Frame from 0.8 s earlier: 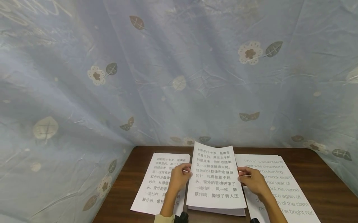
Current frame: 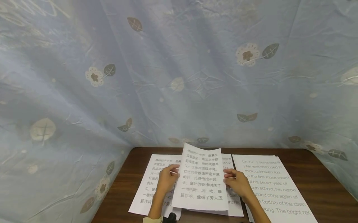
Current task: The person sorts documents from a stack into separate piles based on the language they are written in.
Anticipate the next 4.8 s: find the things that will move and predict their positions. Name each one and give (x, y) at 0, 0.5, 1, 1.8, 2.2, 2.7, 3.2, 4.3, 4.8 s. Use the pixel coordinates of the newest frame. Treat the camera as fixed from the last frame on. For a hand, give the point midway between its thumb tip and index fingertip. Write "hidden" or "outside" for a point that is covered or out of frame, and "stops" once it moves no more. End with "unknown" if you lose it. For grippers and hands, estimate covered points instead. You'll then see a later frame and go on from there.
white sheet with Chinese text: (201, 177) (189, 177) (177, 179) (165, 179) (165, 179) (165, 180) stops
left hand: (178, 169) (166, 171) (155, 172) (145, 173) (144, 174) (144, 173) (144, 172) (179, 168) (192, 169)
right hand: (223, 175) (210, 175) (197, 176) (187, 177) (185, 177) (186, 177) (187, 176) (226, 175) (237, 177)

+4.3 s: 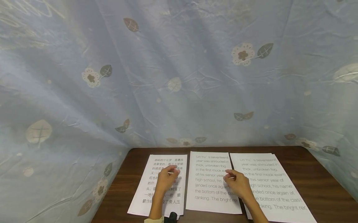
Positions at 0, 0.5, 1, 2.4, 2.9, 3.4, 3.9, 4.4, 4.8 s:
white sheet with English text: (212, 180) (212, 180) (212, 180) (213, 176) (212, 175) (221, 175) (235, 177) (249, 179) (258, 180)
left hand: (178, 168) (190, 169) (190, 170) (189, 170) (189, 169) (197, 170) (210, 172) (223, 173) (231, 174)
right hand: (224, 174) (235, 175) (235, 176) (233, 174) (234, 173) (243, 173) (257, 174) (271, 175) (280, 176)

